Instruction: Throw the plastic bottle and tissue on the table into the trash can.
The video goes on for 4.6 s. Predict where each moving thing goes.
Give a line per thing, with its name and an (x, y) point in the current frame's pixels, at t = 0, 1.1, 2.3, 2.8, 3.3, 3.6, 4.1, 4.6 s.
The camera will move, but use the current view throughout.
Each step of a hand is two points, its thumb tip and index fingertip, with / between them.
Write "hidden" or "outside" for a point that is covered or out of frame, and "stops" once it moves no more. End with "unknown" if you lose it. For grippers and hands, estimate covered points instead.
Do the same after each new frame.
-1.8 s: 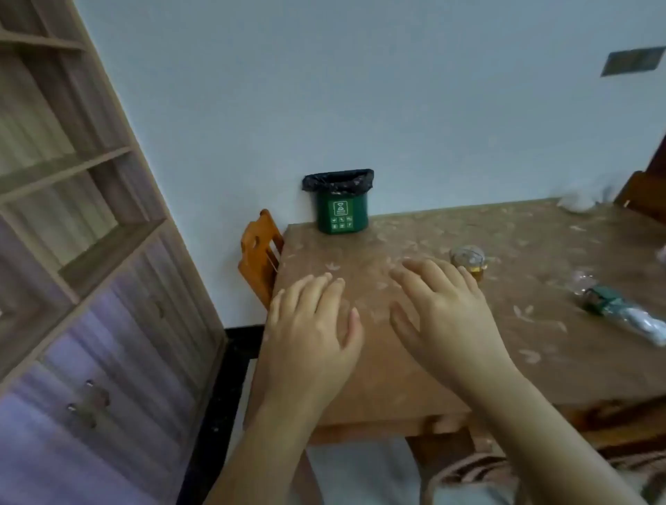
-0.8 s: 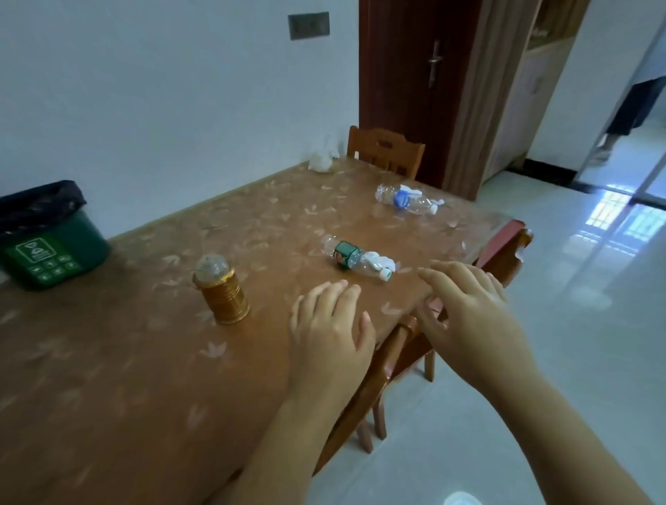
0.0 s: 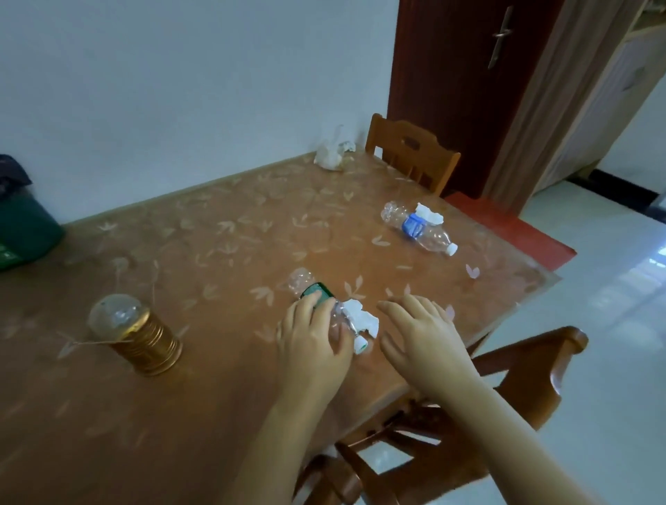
clear plastic bottle with green label: (326, 305) (324, 307) (288, 319) (95, 458) hidden hidden hidden hidden
crumpled white tissue: (361, 317) (355, 318) (342, 311) (208, 410) hidden hidden hidden hidden
left hand: (340, 323)/(332, 304) (361, 324)/(322, 325) (302, 351)/(273, 354) outside unknown
right hand: (386, 332)/(382, 313) (359, 331)/(351, 316) (347, 321)/(348, 308) (216, 427)/(199, 410) unknown

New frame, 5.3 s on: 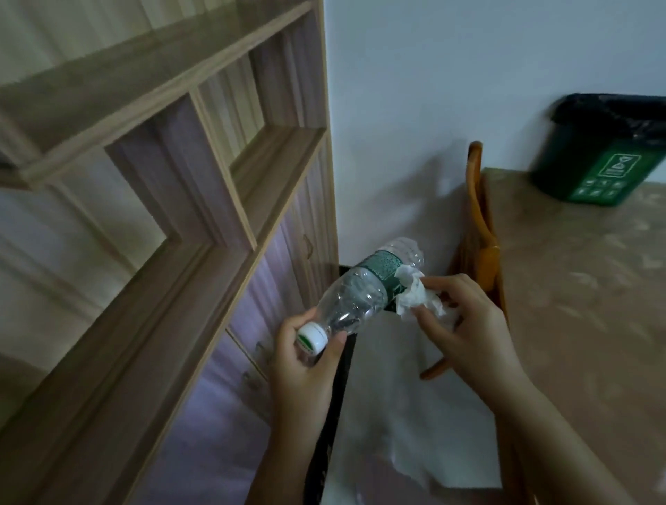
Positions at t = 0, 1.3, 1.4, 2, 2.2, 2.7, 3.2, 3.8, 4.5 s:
clear plastic bottle with green label: (364, 288) (489, 87) (503, 83) (623, 67) (633, 84) (611, 118) (587, 112) stops
crumpled white tissue: (416, 294) (522, 121) (533, 128) (625, 135) (632, 143) (633, 143) (627, 124) (615, 128) (615, 128)
left hand: (344, 332)/(326, 315) (460, 100)/(456, 82) (473, 95)/(469, 77) (591, 77)/(592, 63) (605, 91)/(611, 74) (605, 114)/(616, 101) (586, 93)/(592, 95) (566, 89)/(575, 87) (581, 123)/(598, 127)
right hand: (415, 310)/(418, 285) (508, 109)/(520, 98) (518, 117)/(532, 103) (614, 124)/(630, 109) (622, 129)/(637, 115) (628, 126)/(642, 116) (622, 106)/(635, 99) (618, 103)/(640, 95) (588, 139)/(608, 142)

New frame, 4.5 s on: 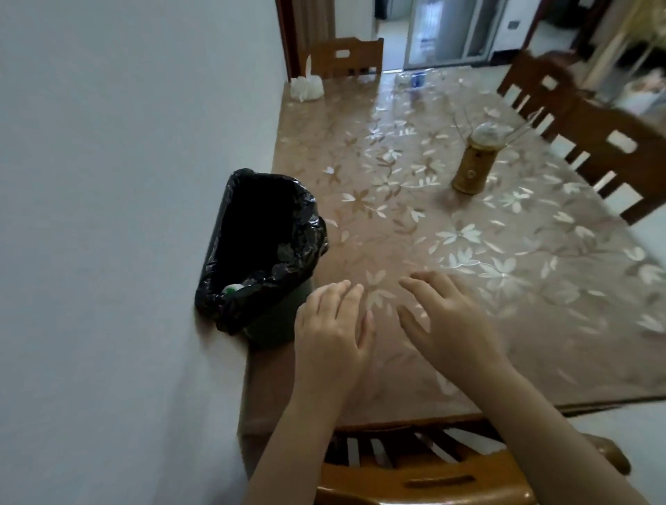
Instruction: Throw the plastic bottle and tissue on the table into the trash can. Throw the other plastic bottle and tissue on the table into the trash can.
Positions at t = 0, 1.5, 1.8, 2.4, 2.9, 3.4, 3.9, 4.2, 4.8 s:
left hand: (366, 309)/(358, 286) outside outside outside outside outside outside outside outside
right hand: (403, 305)/(404, 282) outside outside outside outside outside outside outside outside

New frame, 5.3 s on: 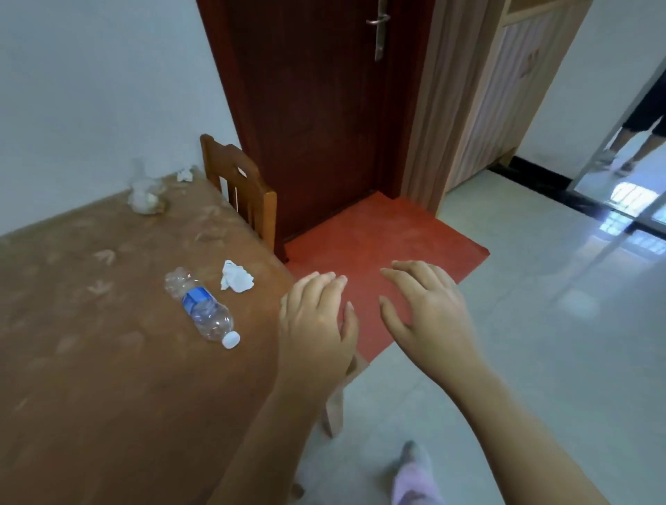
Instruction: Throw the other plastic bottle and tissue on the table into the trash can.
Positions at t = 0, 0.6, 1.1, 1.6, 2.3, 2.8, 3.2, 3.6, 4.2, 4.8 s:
clear plastic bottle with blue label: (202, 306) (202, 306) (202, 306) (202, 306) (199, 304) (181, 302) (109, 341) outside hidden hidden
crumpled white tissue: (236, 277) (236, 277) (236, 277) (236, 277) (241, 276) (244, 274) (182, 288) outside hidden hidden
left hand: (344, 300)/(341, 278) (265, 253)/(255, 240) (220, 283)/(205, 285) (221, 303)/(196, 314) (226, 311)/(191, 320) (218, 306)/(180, 319) (172, 329)/(109, 369) outside unknown
right hand: (384, 295)/(384, 276) (301, 214)/(293, 209) (238, 245)/(230, 244) (238, 286)/(224, 281) (248, 286)/(232, 286) (241, 278)/(238, 282) (171, 293)/(165, 301) outside unknown

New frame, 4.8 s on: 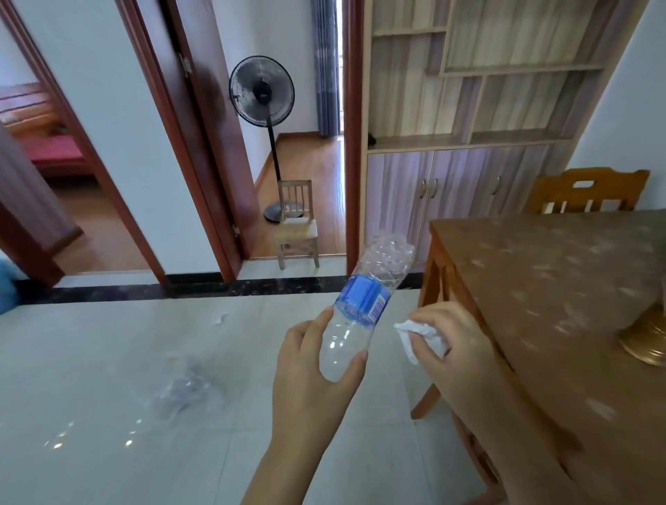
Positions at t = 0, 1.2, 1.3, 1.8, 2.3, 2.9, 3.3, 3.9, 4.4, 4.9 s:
clear plastic bottle with blue label: (363, 302) (392, 138) (398, 137) (428, 118) (475, 114) (568, 109) (618, 108) outside outside outside
crumpled white tissue: (420, 338) (406, 144) (414, 142) (438, 127) (476, 120) (561, 116) (606, 117) outside outside outside
left hand: (365, 353)/(332, 302) (385, 148)/(379, 137) (391, 146)/(388, 136) (420, 127)/(418, 114) (462, 119)/(466, 110) (548, 109)/(557, 106) (594, 109)/(607, 102) outside outside outside
right hand: (410, 332)/(406, 319) (404, 143)/(408, 145) (412, 141)/(415, 141) (438, 128)/(440, 127) (477, 117)/(480, 121) (563, 112)/(567, 115) (609, 115)/(614, 116) outside outside outside

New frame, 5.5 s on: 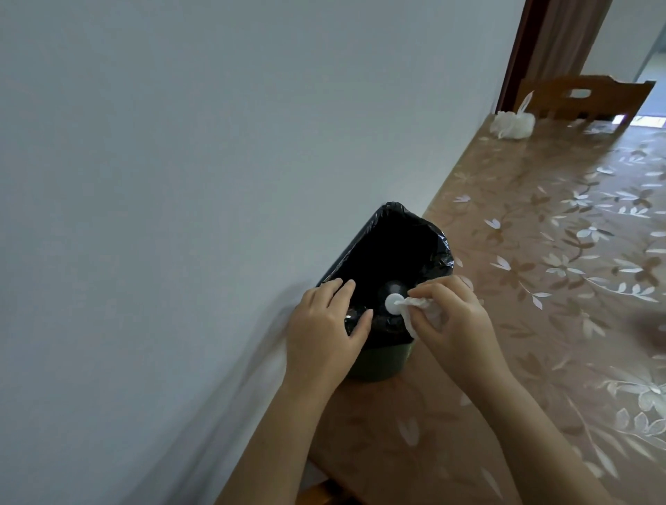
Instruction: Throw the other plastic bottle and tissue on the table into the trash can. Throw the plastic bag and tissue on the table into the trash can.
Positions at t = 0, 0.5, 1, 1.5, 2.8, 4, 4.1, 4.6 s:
crumpled white tissue: (418, 312) (363, 285) (361, 302) (361, 302) hidden hidden hidden hidden
left hand: (368, 307)/(350, 284) (319, 331)/(313, 308) (328, 356)/(322, 327) (436, 448)/(433, 399) unknown
right hand: (407, 306)/(411, 298) (360, 278)/(363, 268) (377, 321)/(383, 299) (485, 456)/(496, 420) unknown

